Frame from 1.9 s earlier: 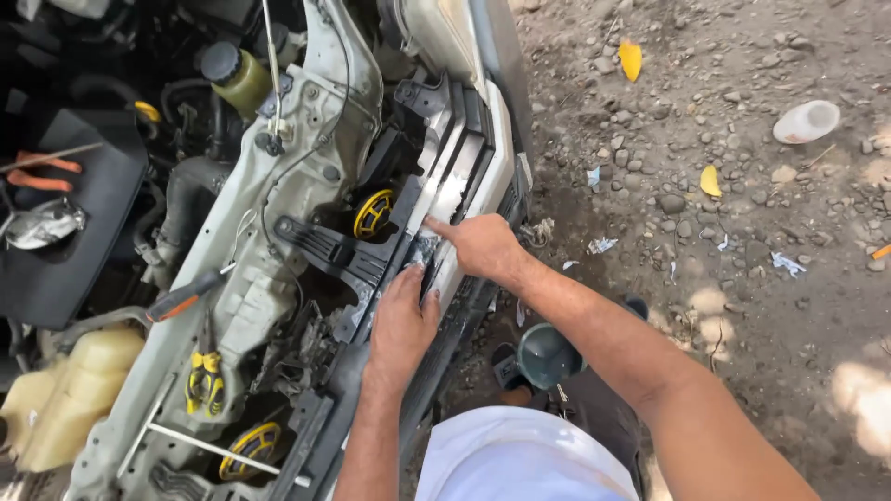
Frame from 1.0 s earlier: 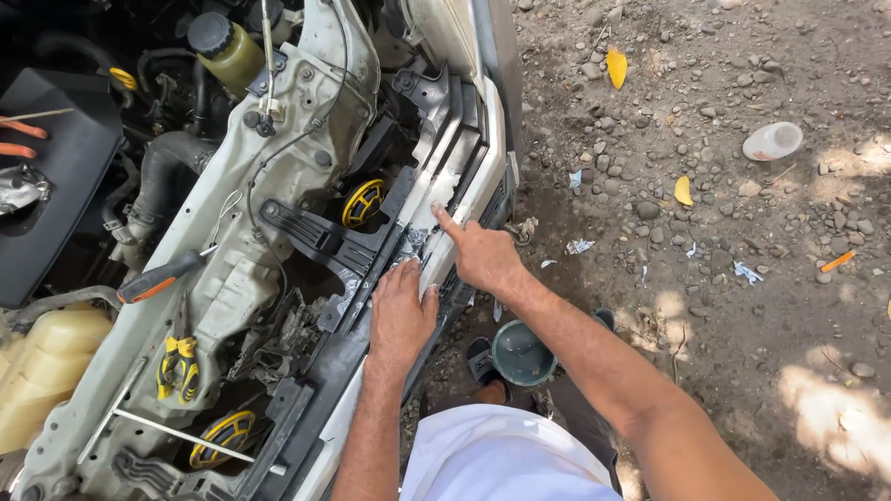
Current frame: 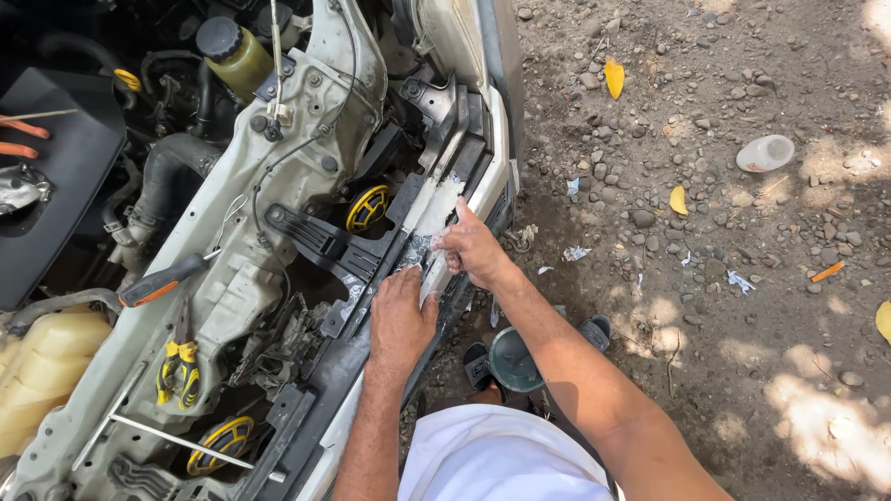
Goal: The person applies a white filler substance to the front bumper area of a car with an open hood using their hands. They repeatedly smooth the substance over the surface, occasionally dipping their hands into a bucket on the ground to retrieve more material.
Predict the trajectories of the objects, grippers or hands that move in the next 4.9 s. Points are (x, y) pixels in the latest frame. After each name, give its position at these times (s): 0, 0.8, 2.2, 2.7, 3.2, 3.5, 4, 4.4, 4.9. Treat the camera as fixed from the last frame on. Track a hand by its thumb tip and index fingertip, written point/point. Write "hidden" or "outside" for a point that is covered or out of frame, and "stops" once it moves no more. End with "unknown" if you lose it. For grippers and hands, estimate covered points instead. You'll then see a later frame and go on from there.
right hand: (442, 242)/(464, 201) (461, 226)/(465, 198) (449, 224)/(453, 200) (447, 235)/(469, 194) (466, 246)/(461, 189) (491, 228)/(465, 183) (486, 215)/(457, 181) (484, 223)/(450, 191) (467, 230)/(470, 183)

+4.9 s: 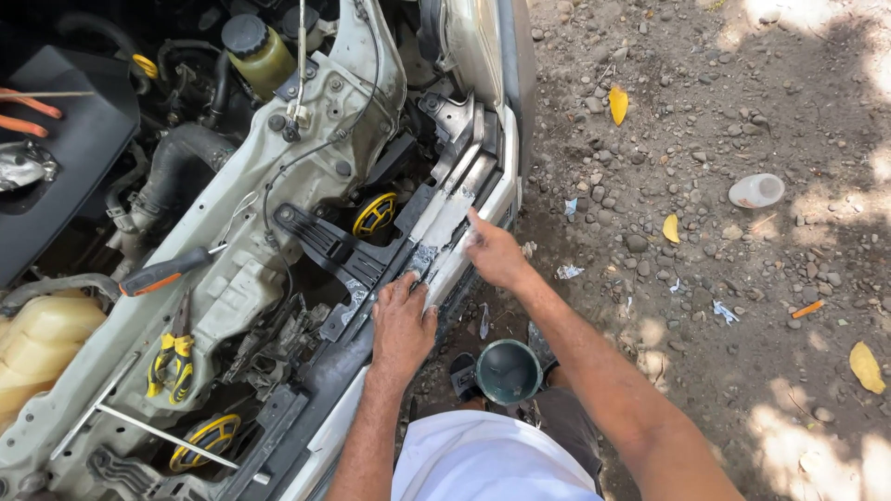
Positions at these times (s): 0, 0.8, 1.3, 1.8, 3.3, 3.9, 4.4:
right hand: (471, 244)/(478, 198) (440, 254)/(457, 223) (452, 267)/(456, 232) (450, 270)/(457, 243) (450, 244)/(454, 241) (453, 251)/(458, 229) (435, 282)/(462, 235)

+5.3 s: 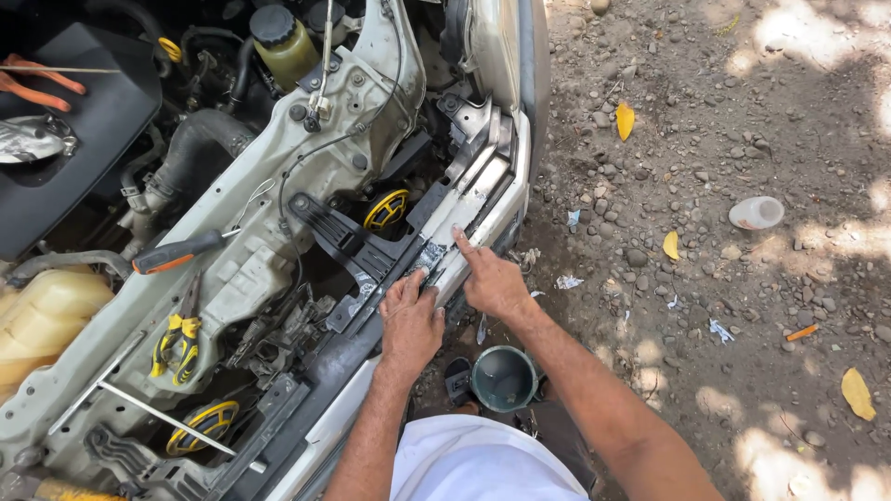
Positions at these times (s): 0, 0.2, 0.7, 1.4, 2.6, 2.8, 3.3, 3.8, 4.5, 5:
small teal plastic bucket: (504, 379) (504, 379) (504, 379) (504, 379) (504, 379) (504, 379) (504, 379) (504, 379) (504, 381) (542, 380)
left hand: (440, 316)/(435, 292) (441, 315)/(435, 290) (447, 320)/(438, 290) (452, 317)/(442, 287) (435, 316)/(416, 283) (423, 279)/(391, 240) (404, 242)/(355, 202) (460, 298)/(442, 260) (490, 375)/(467, 358) (518, 380)/(509, 384)
right hand: (473, 279)/(457, 228) (477, 273)/(448, 234) (470, 273)/(442, 232) (470, 272)/(436, 243) (484, 254)/(451, 220) (482, 255)/(451, 217) (490, 246)/(455, 216) (529, 292)/(529, 277) (603, 416)/(602, 421) (543, 390)/(546, 386)

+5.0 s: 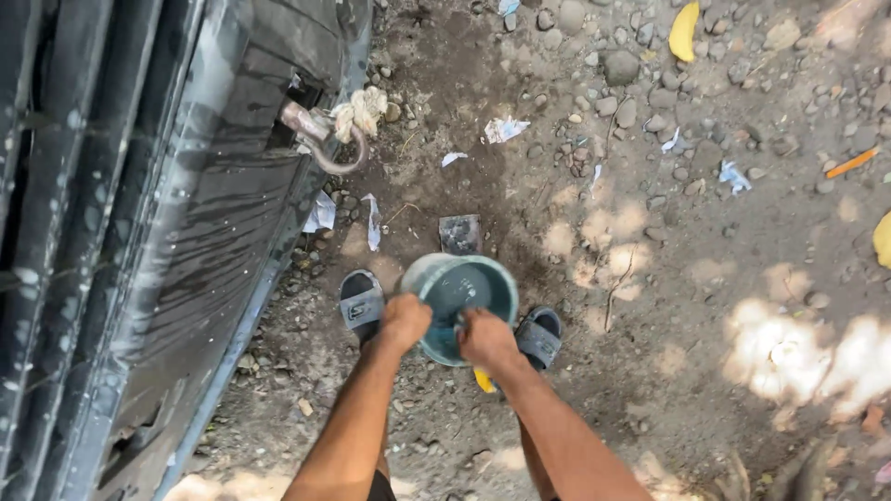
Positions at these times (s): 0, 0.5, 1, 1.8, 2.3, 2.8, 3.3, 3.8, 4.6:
small teal plastic bucket: (461, 306) (504, 270) (514, 277) (490, 249) stops
left hand: (427, 307)/(416, 311) (465, 269)/(449, 273) (475, 273)/(467, 267) (482, 242)/(492, 257) (498, 244)/(505, 249) (510, 250)/(506, 243) (486, 257)/(488, 261) (531, 235)/(546, 241) (29, 492)/(87, 458)
right hand: (462, 325)/(467, 314) (502, 269)/(506, 272) (508, 272)/(512, 263) (484, 258)/(477, 263) (494, 258)/(496, 243) (527, 257)/(529, 269) (495, 260)/(497, 255) (534, 249)/(528, 220) outside/(96, 378)

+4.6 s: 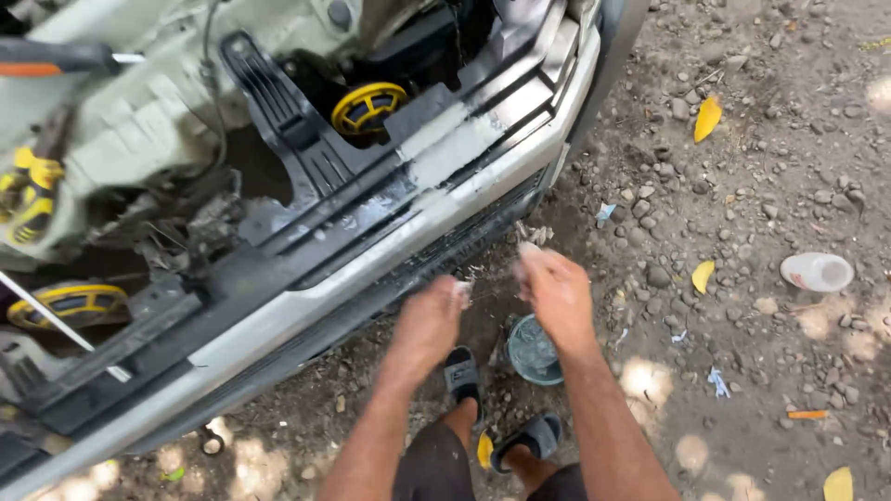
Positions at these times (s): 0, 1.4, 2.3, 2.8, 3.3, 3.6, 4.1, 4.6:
left hand: (458, 293)/(455, 297) (315, 185)/(286, 163) (306, 181)/(284, 166) (308, 178)/(281, 168) stops
right hand: (528, 252)/(521, 269) (488, 160)/(478, 171) (518, 141)/(483, 158) (518, 142)/(489, 156) (497, 138)/(483, 157) (494, 140)/(469, 154) (501, 157)/(470, 171) (491, 180)/(453, 182)

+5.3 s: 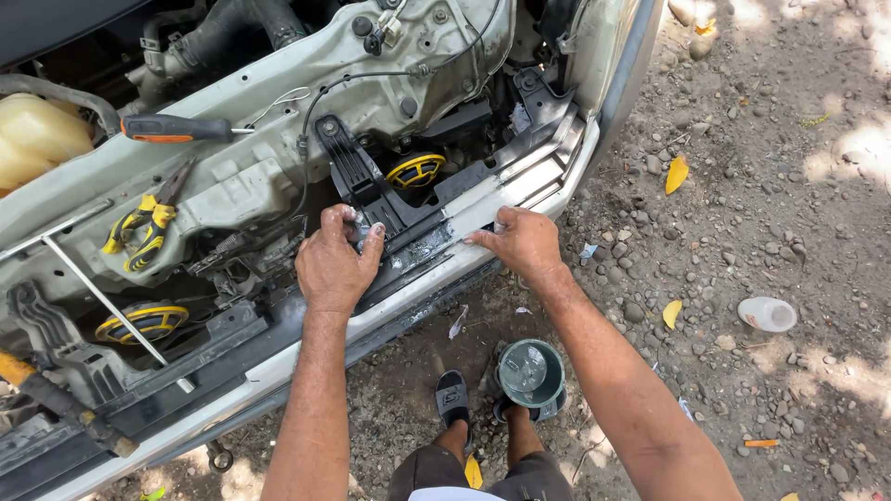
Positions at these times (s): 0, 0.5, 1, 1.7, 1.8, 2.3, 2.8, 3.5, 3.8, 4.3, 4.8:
left hand: (379, 230)/(349, 214) (378, 229)/(348, 215) (377, 228)/(348, 215) (379, 226)/(349, 214) (380, 224)/(350, 211) (371, 230)/(340, 216) (387, 227)/(356, 213) (382, 228)/(351, 212) (379, 227)/(349, 213) (385, 228)/(355, 215) (363, 218)/(331, 209)
right hand: (468, 242)/(506, 237) (492, 229)/(522, 214) (512, 218)/(544, 215) (516, 215)/(550, 217) (521, 211)/(550, 211) (502, 203)/(502, 213) (522, 202)/(521, 217) (511, 198)/(507, 215) (518, 197)/(520, 215) (453, 278)/(481, 220) (438, 280)/(441, 221)

